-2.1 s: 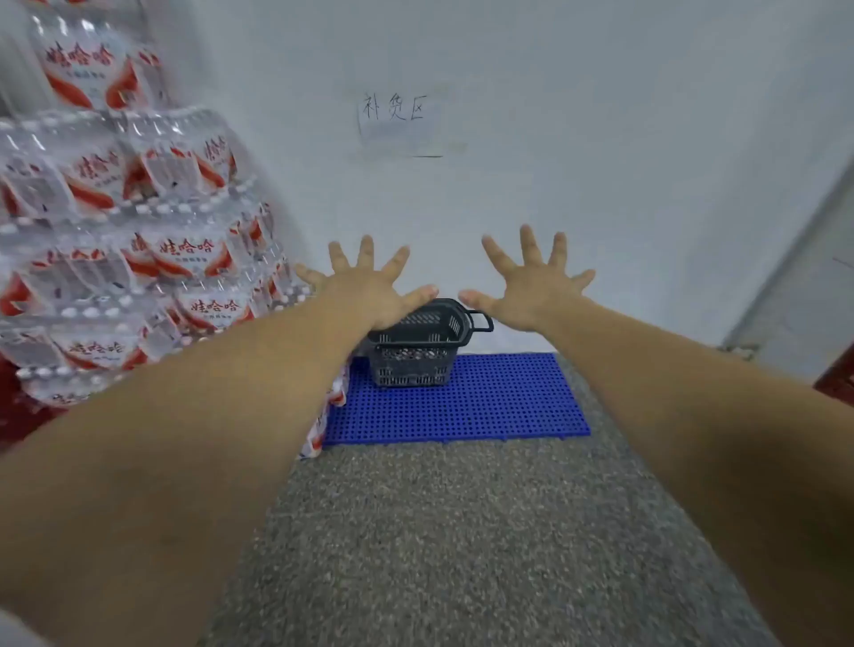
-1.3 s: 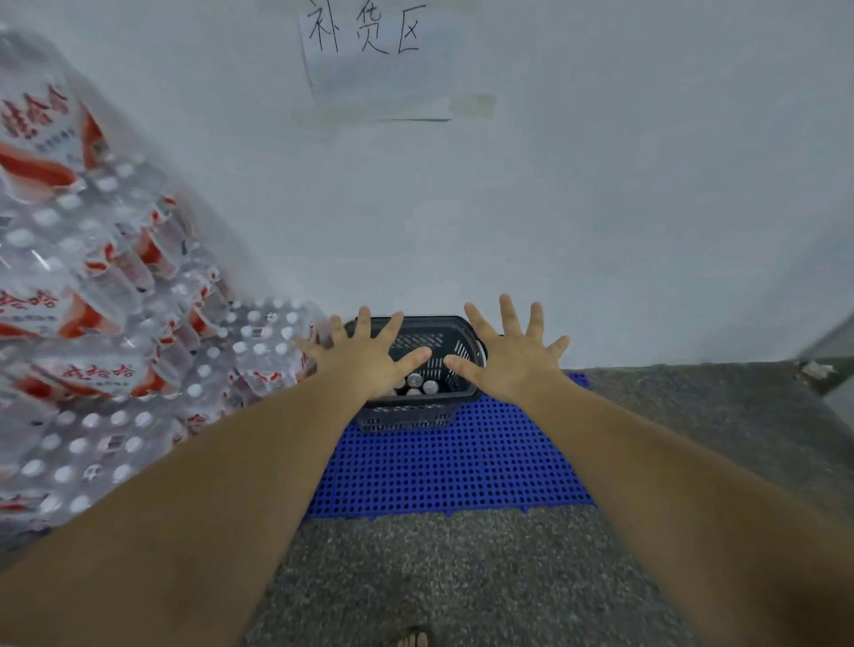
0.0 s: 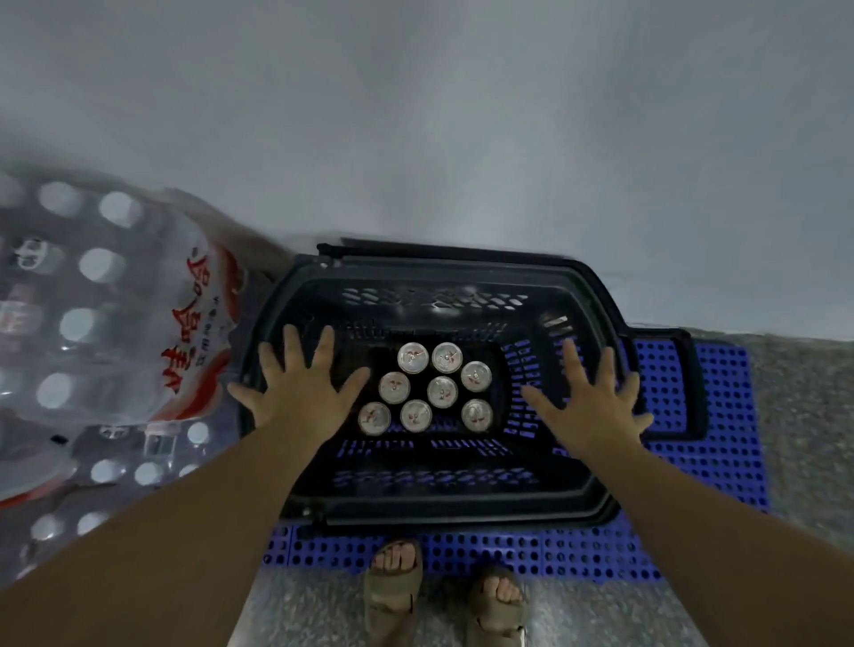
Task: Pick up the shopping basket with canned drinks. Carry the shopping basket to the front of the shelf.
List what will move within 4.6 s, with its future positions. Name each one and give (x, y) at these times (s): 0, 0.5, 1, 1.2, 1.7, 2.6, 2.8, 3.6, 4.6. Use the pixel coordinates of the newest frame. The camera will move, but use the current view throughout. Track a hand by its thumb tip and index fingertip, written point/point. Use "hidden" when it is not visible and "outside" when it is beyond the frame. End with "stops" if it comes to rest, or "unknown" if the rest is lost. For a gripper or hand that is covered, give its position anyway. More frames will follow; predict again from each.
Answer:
black plastic shopping basket: (434, 390) (439, 398) (438, 396) (437, 396) (436, 395) (557, 569) outside hidden hidden
left hand: (367, 366)/(325, 321) (276, 394)/(280, 329) (269, 389)/(270, 318) (274, 383)/(266, 312) (269, 382)/(274, 311) (306, 451)/(327, 358) (441, 491)/(505, 373) unknown
right hand: (522, 387)/(570, 340) (593, 400)/(627, 333) (599, 395)/(634, 331) (597, 397)/(634, 332) (596, 397)/(628, 327) (845, 637)/outside outside unknown

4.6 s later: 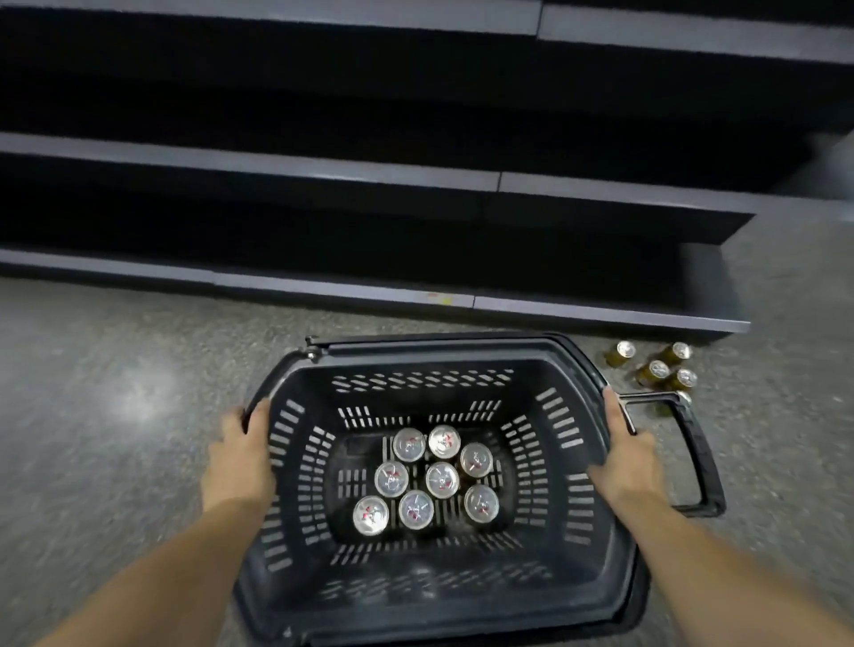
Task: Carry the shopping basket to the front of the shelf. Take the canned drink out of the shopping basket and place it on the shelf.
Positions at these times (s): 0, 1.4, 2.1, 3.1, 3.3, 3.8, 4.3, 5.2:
black plastic shopping basket: (434, 487) (576, 336) (562, 323) (550, 330) stops
gold Red Bull can: (371, 515) (371, 515) (371, 515) (497, 387) (500, 381) (566, 277) outside outside
gold Red Bull can: (480, 503) (480, 503) (480, 503) (561, 373) (565, 369) (605, 263) outside outside
left hand: (274, 456)/(267, 402) (490, 322)/(487, 295) (481, 310)/(481, 283) (508, 381)/(506, 359) (508, 373)/(511, 354) (566, 284)/(573, 262) outside outside
right hand: (590, 465)/(612, 385) (651, 345)/(669, 309) (635, 335)/(652, 300) (566, 382)/(556, 366) (572, 377)/(560, 363) (597, 291)/(591, 270) outside outside

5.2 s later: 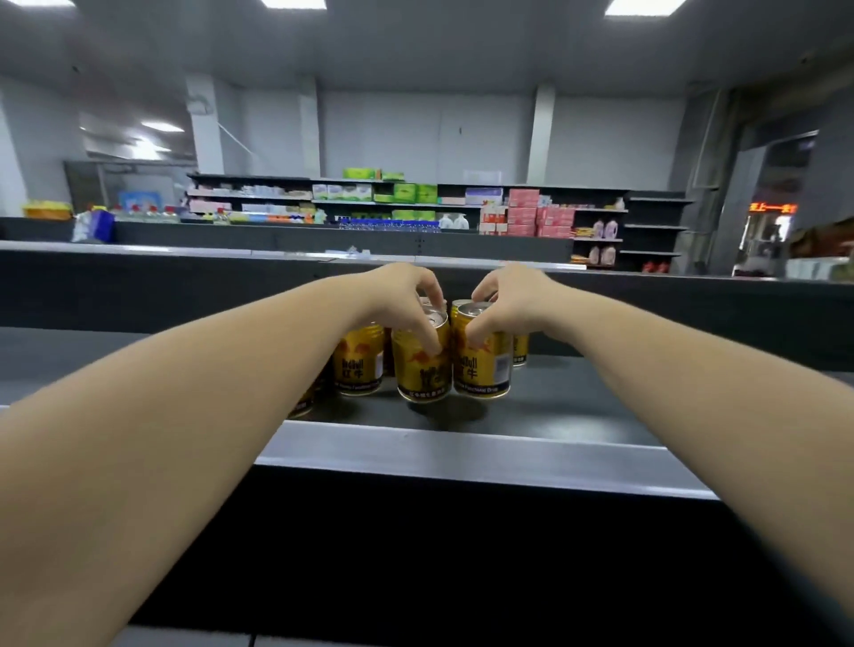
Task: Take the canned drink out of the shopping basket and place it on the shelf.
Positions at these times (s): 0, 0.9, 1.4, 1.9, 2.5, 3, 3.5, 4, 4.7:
gold Red Bull can: (422, 358) (408, 358) stops
gold Red Bull can: (482, 351) (458, 345) (457, 345) (447, 365) stops
left hand: (446, 350)/(450, 306) (422, 346)/(435, 316) (415, 352)/(433, 309) (402, 634)/(406, 518) outside outside outside outside outside
right hand: (464, 343)/(475, 318) (446, 331)/(443, 319) (435, 334)/(438, 301) (393, 604)/(403, 500) outside outside outside outside outside

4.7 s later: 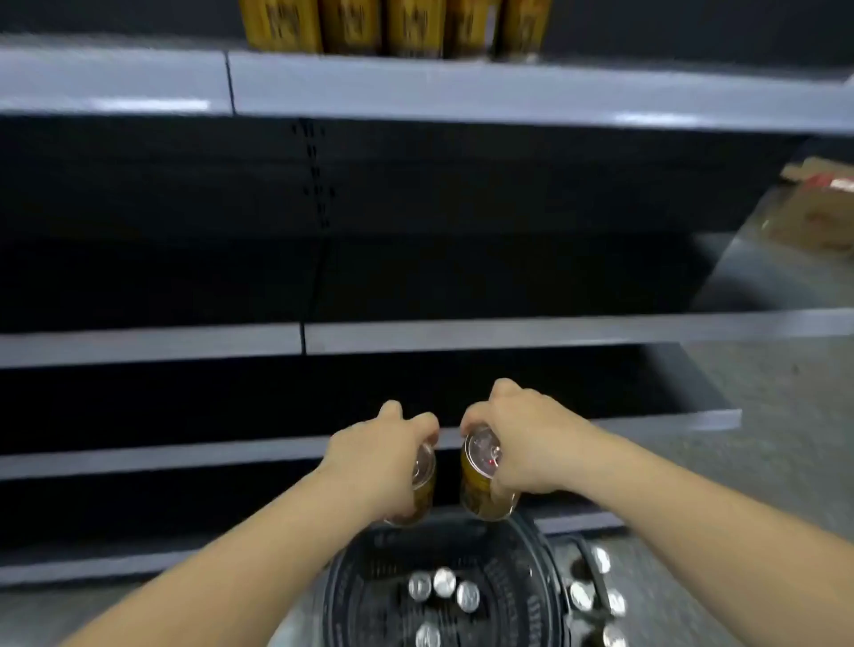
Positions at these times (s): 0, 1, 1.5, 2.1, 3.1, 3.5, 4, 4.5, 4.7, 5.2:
gold Red Bull can: (416, 483) outside (357, 36) (357, 32) hidden hidden hidden hidden hidden hidden
gold Red Bull can: (486, 475) outside (475, 27) (472, 32) hidden hidden hidden hidden hidden hidden
gold Red Bull can: (427, 635) (427, 635) (427, 635) (427, 635) (427, 635) (427, 635) (429, 643) (427, 632) (429, 605) (411, 485)
gold Red Bull can: (467, 596) (467, 596) (467, 596) (467, 596) (467, 596) (467, 596) (459, 603) (461, 595) (459, 572) (474, 460)
left hand: (408, 501)/(433, 436) outside (340, 6)/outside (380, 13)/outside (451, 580)/(450, 516) outside/(439, 611) outside/(441, 624) (422, 645)/(438, 613) (424, 621)/(441, 588) (414, 507)/(444, 460)
right hand: (492, 487)/(454, 429) outside (482, 11)/outside (463, 14)/outside (496, 556)/(476, 501) (481, 627)/(470, 592) (471, 620)/(460, 585) (465, 604)/(455, 576) (462, 581)/(448, 550) (474, 475)/(453, 428)

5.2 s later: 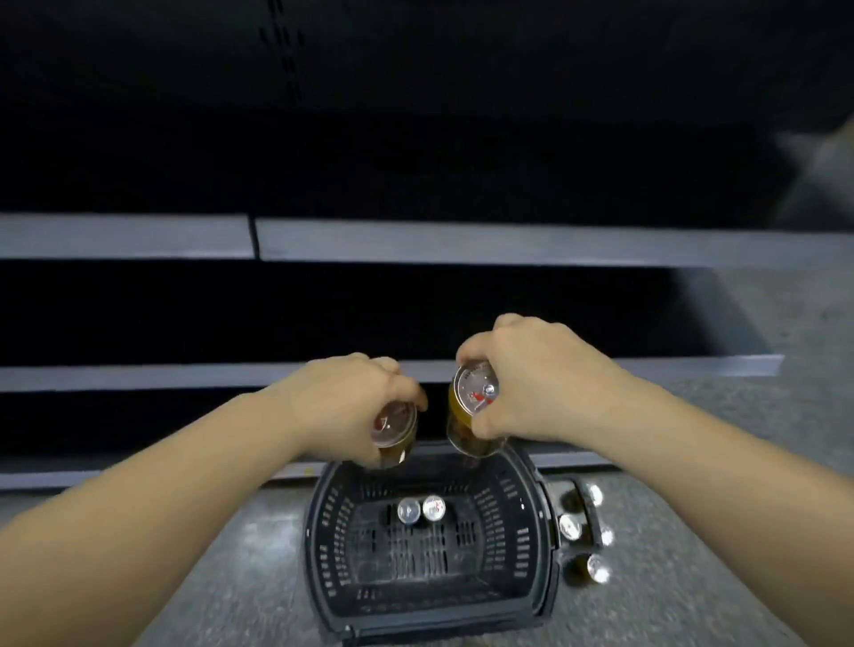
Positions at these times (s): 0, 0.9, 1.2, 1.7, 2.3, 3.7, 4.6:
gold Red Bull can: (392, 432) hidden outside outside outside hidden hidden
gold Red Bull can: (475, 407) hidden outside outside outside hidden hidden

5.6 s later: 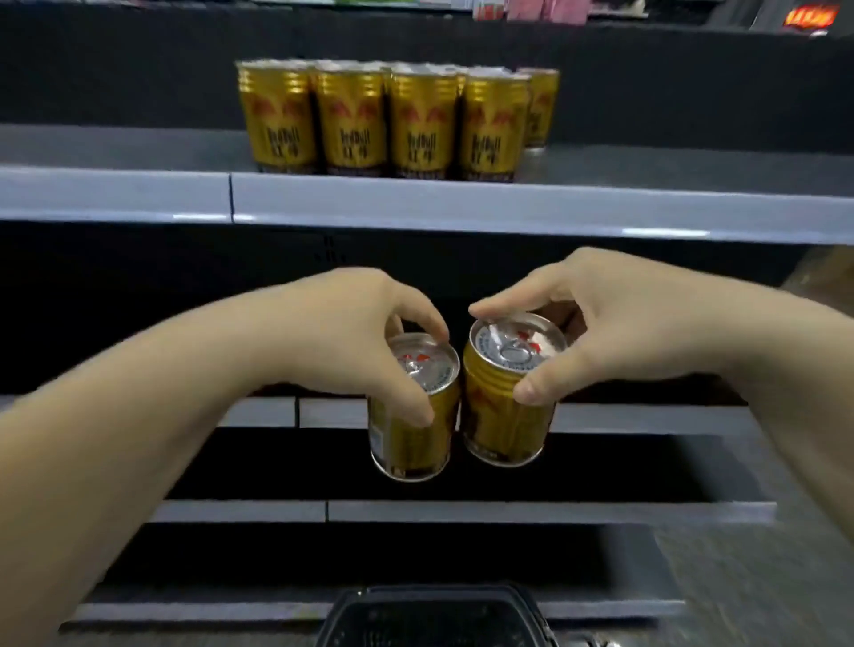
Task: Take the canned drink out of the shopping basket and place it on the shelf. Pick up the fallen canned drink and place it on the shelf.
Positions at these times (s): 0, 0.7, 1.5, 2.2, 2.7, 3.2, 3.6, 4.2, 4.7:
gold Red Bull can: (412, 407) (446, 77) (568, 14) (538, 106) (522, 120) (524, 75) (521, 76) hidden hidden
gold Red Bull can: (510, 390) (573, 51) (620, 125) (611, 130) (578, 120) (543, 121) (538, 125) (569, 106) (606, 153)
left hand: (436, 418)/(457, 344) (492, 36)/(473, 9) outside (523, 94)/(567, 78) (535, 114)/(565, 90) (504, 82)/(559, 88) (507, 101)/(545, 77) (538, 62)/(579, 51) (549, 496)/(574, 447)
right hand: (513, 398)/(453, 313) (583, 47)/outside (636, 121)/(573, 95) (588, 118)/(585, 70) (565, 116)/(564, 69) (532, 110)/(538, 69) (527, 115)/(532, 81) (547, 123)/(554, 64) (579, 504)/(565, 421)

